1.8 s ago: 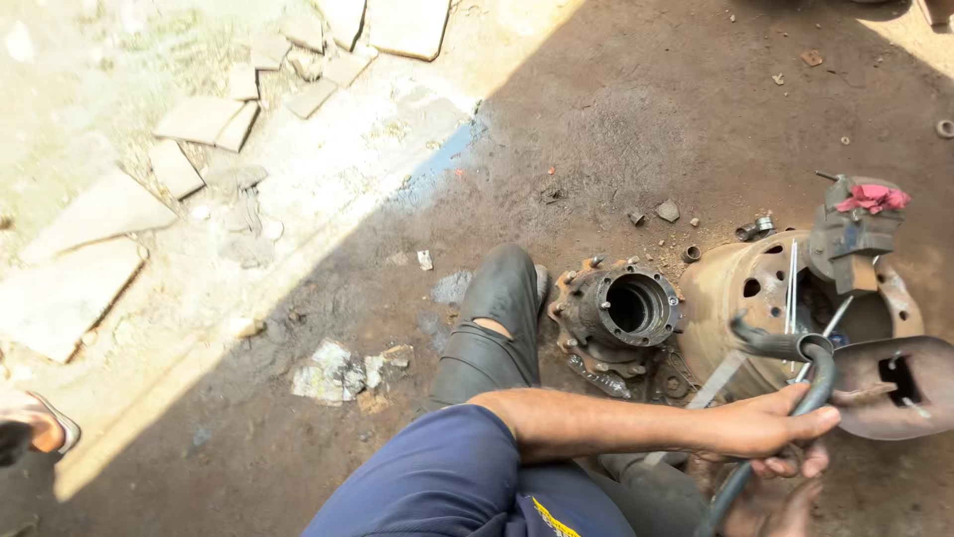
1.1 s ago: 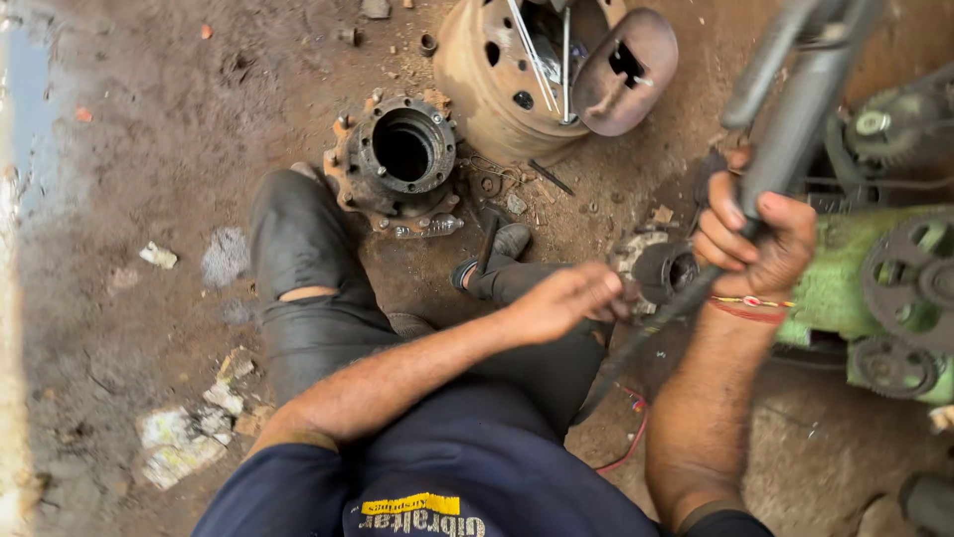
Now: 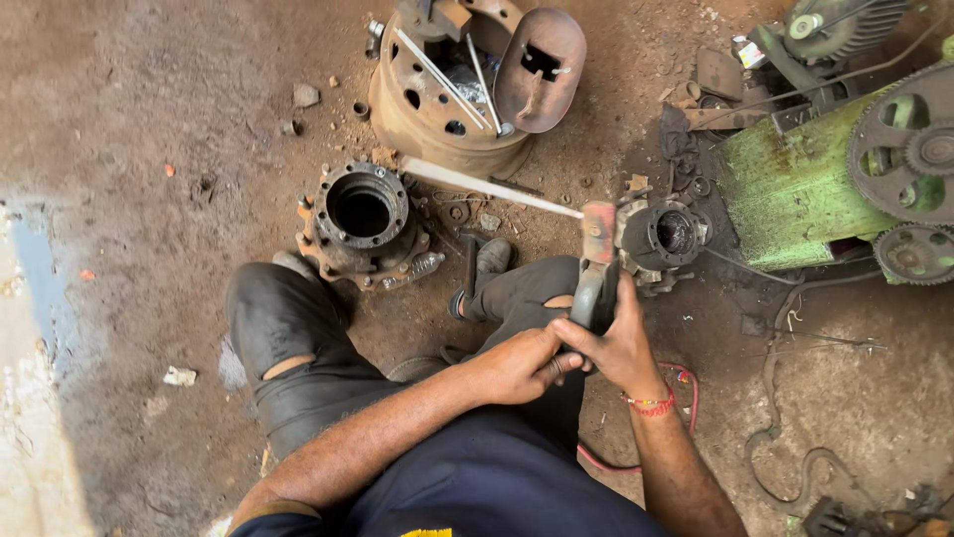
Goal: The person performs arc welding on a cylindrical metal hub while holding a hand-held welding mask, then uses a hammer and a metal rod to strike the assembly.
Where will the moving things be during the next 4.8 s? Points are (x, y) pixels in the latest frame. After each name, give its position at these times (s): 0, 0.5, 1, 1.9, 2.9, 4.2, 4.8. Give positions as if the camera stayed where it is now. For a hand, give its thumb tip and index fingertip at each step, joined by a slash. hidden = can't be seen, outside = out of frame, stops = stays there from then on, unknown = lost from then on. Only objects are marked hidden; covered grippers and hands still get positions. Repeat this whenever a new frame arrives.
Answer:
reddish-brown hand-held welding mask: (538, 72) (538, 72) (538, 72) (576, 133) (190, 259) (272, 175) (280, 157)
electrode holder with welding rod and cable: (596, 268) (612, 227) (685, 189) (658, 242) hidden (463, 193) (466, 196)
left hand: (578, 363)/(574, 348) (430, 338)/(433, 328) (449, 294)/(451, 292) (577, 155)/(567, 156) (232, 294)/(248, 314) (306, 217)/(313, 235) (319, 207)/(326, 225)
right hand: (559, 324)/(593, 270) (585, 259)/(635, 212) (638, 190)/(699, 199) (628, 240)/(662, 245) unknown

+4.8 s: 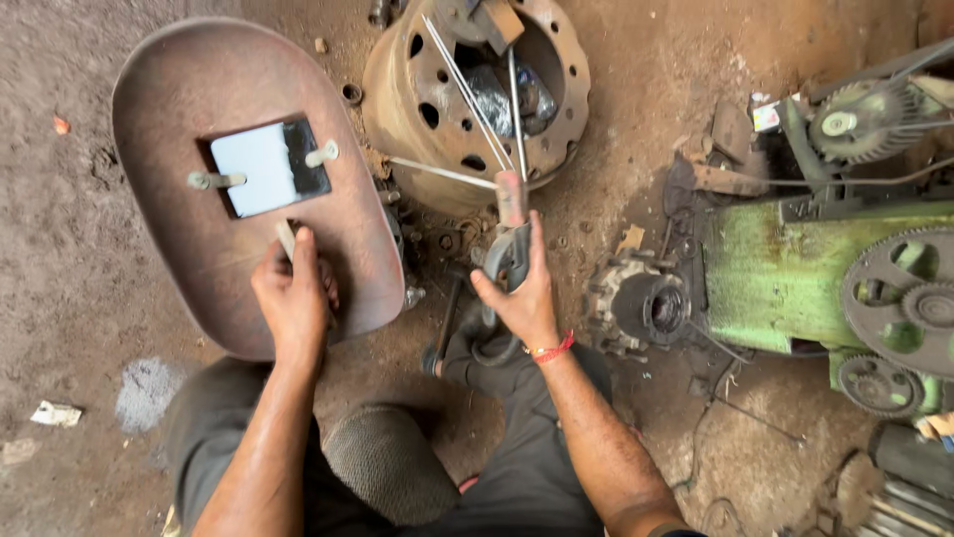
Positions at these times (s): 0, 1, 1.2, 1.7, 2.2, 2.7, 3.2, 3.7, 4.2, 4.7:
reddish-brown hand-held welding mask: (261, 194) (244, 222) (227, 221) (263, 223) (278, 218) (216, 223) (204, 230) (190, 265) (172, 276) (152, 279)
electrode holder with welding rod and cable: (510, 239) (476, 257) (475, 257) (475, 260) (472, 259) (472, 262) (471, 262) (467, 261) (466, 257) (476, 262)
left hand: (306, 234)/(313, 259) (295, 275)/(307, 304) (283, 269)/(298, 302) (322, 279)/(335, 308) (331, 282)/(342, 309) (283, 272)/(299, 305) (279, 270)/(297, 305) (279, 267)/(299, 301) (265, 268)/(284, 301) (258, 269)/(278, 301)
right hand: (475, 274)/(539, 213) (453, 294)/(496, 215) (452, 296)/(495, 217) (451, 298)/(495, 217) (450, 298)/(495, 216) (449, 299)/(489, 219) (448, 301)/(487, 221) (448, 301)/(483, 219) (448, 294)/(493, 216) (455, 302)/(496, 221)

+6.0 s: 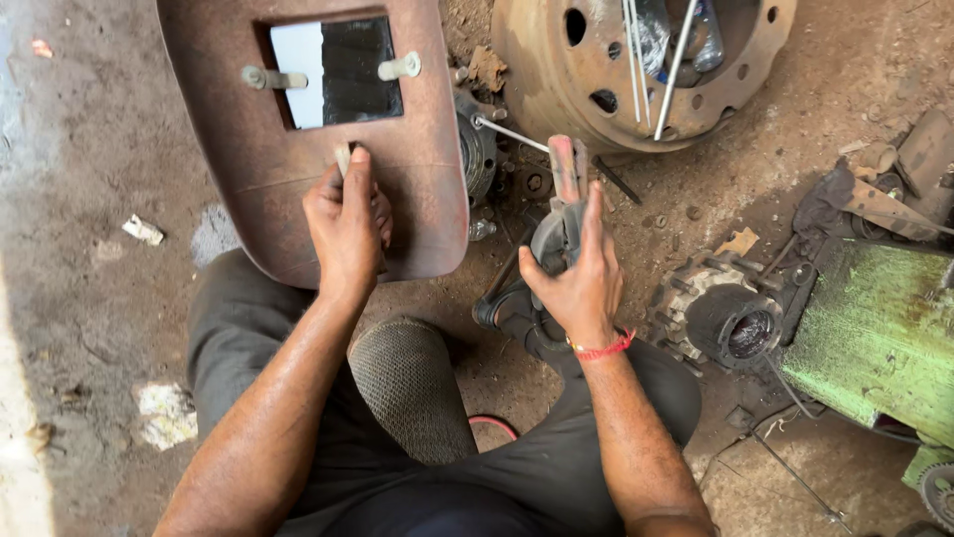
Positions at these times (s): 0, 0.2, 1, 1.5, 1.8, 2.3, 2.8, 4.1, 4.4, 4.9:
reddish-brown hand-held welding mask: (325, 119) (320, 120) (326, 116) (345, 114) (345, 115) (405, 130) (380, 128) (342, 109) (364, 117) (338, 110)
electrode holder with welding rod and cable: (563, 218) (562, 217) (646, 224) (589, 223) (587, 223) (586, 219) (587, 216) (570, 226) (715, 247) (587, 216)
left hand: (354, 154)/(364, 196) (357, 154)/(364, 197) (358, 155)/(365, 191) (385, 170)/(388, 211) (383, 170)/(387, 213) (419, 195)/(421, 232) (406, 192)/(410, 232) (379, 170)/(391, 210) (386, 167)/(397, 210) (370, 165)/(383, 212)
right hand: (522, 248)/(600, 179) (524, 248)/(602, 178) (591, 247)/(693, 200) (546, 256)/(633, 184) (544, 256)/(629, 184) (544, 253)/(630, 179) (544, 250)/(632, 180) (551, 264)/(618, 200) (672, 236)/(746, 207) (546, 251)/(631, 180)

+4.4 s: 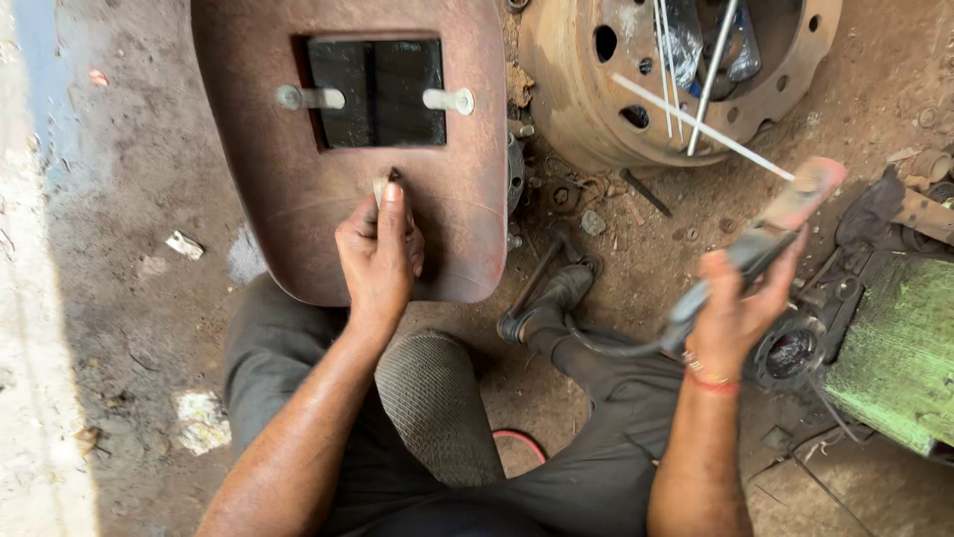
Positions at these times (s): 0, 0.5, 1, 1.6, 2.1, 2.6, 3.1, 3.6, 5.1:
reddish-brown hand-held welding mask: (365, 137) (337, 133) (359, 140) (513, 178) (494, 169) (323, 138) (388, 146) (508, 179) (373, 148)
electrode holder with welding rod and cable: (753, 251) (606, 224) (607, 219) (616, 269) (659, 212) (611, 218) (608, 219) (617, 263) (613, 219)
left hand: (390, 187)/(404, 229) (373, 187)/(390, 232) (390, 193)/(401, 237) (493, 256)/(471, 278) (481, 245)/(464, 264) (354, 187)/(377, 228) (409, 202)/(417, 239) (491, 254)/(471, 277) (397, 197)/(406, 239)
right hand: (702, 240)/(788, 205) (564, 261)/(652, 184) (562, 256)/(653, 179) (563, 259)/(616, 220) (612, 241)/(691, 182) (567, 256)/(660, 178) (564, 258)/(654, 178) (563, 259)/(621, 215) (568, 255)/(658, 177)

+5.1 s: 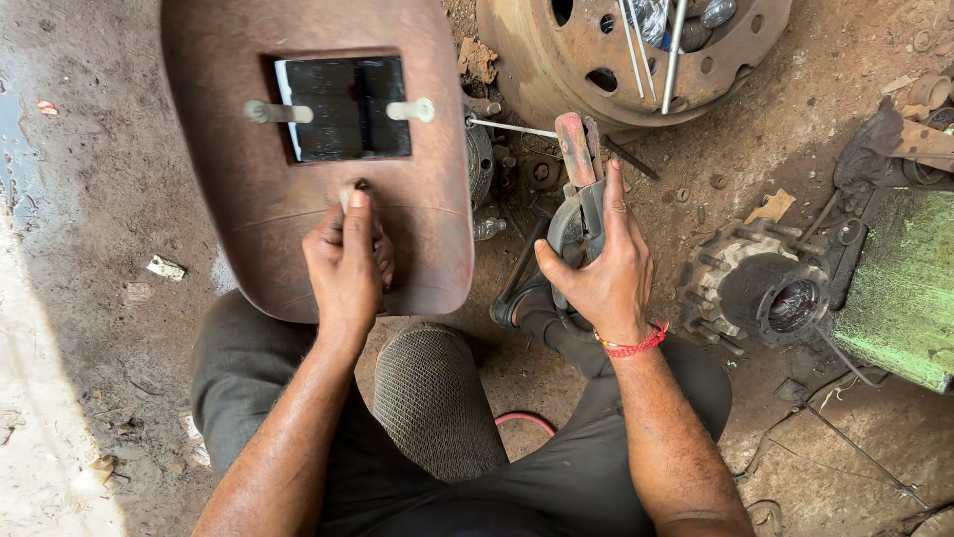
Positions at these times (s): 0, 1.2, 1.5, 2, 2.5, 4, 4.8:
reddish-brown hand-held welding mask: (331, 149) (476, 177) (476, 177) (480, 178) (481, 179) (313, 155) (322, 157)
electrode holder with welding rod and cable: (581, 203) (595, 248) (594, 248) (594, 250) (592, 254) (588, 199) (571, 207)
left hand: (361, 198)/(375, 239) (466, 251)/(451, 277) (468, 252)/(449, 278) (469, 252)/(452, 277) (471, 252)/(451, 278) (357, 194)/(365, 230) (368, 198)/(377, 226)
right hand: (541, 243)/(622, 158) (544, 241)/(592, 203) (548, 243)/(591, 204) (544, 244)/(587, 204) (544, 247)/(586, 202) (546, 239)/(632, 157) (536, 251)/(612, 162)

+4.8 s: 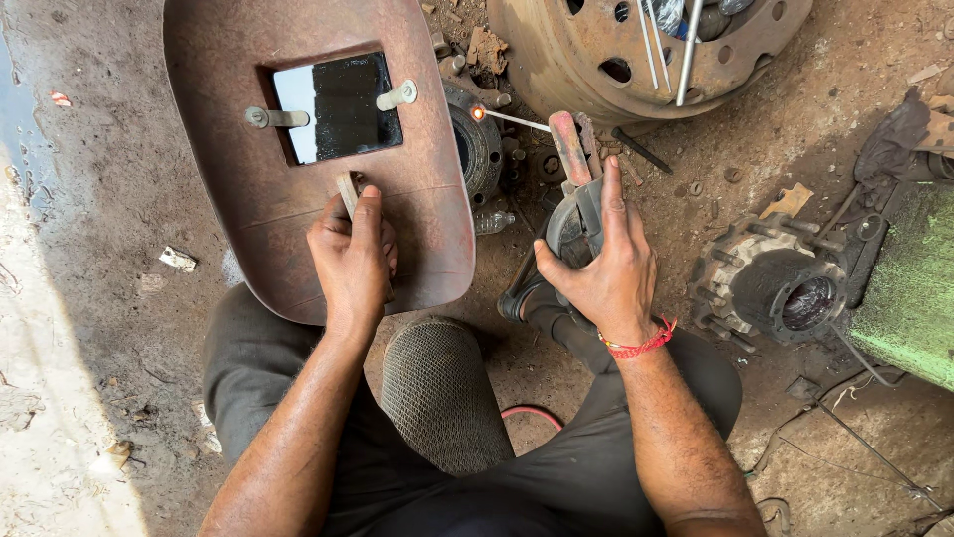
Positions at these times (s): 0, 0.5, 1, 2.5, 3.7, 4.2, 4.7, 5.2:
reddish-brown hand-held welding mask: (325, 149) (334, 145) (415, 147) (487, 171) (398, 172) (397, 157) (301, 141) (305, 135)
electrode holder with welding rod and cable: (578, 201) (573, 201) (573, 205) hidden (633, 190) (626, 176) (615, 181) (607, 184)
left hand: (372, 191)/(380, 220) (381, 194)/(388, 223) (428, 224)/(425, 238) (467, 261)/(453, 275) (417, 204)/(412, 226) (412, 200)/(414, 215) (350, 188)/(355, 212) (360, 188)/(371, 211)
right hand: (541, 245)/(621, 155) (537, 244)/(614, 153) (531, 245)/(612, 152) (546, 247)/(583, 202) (575, 225)/(673, 165) (573, 214)/(668, 153) (566, 216)/(665, 144) (558, 225)/(653, 149)

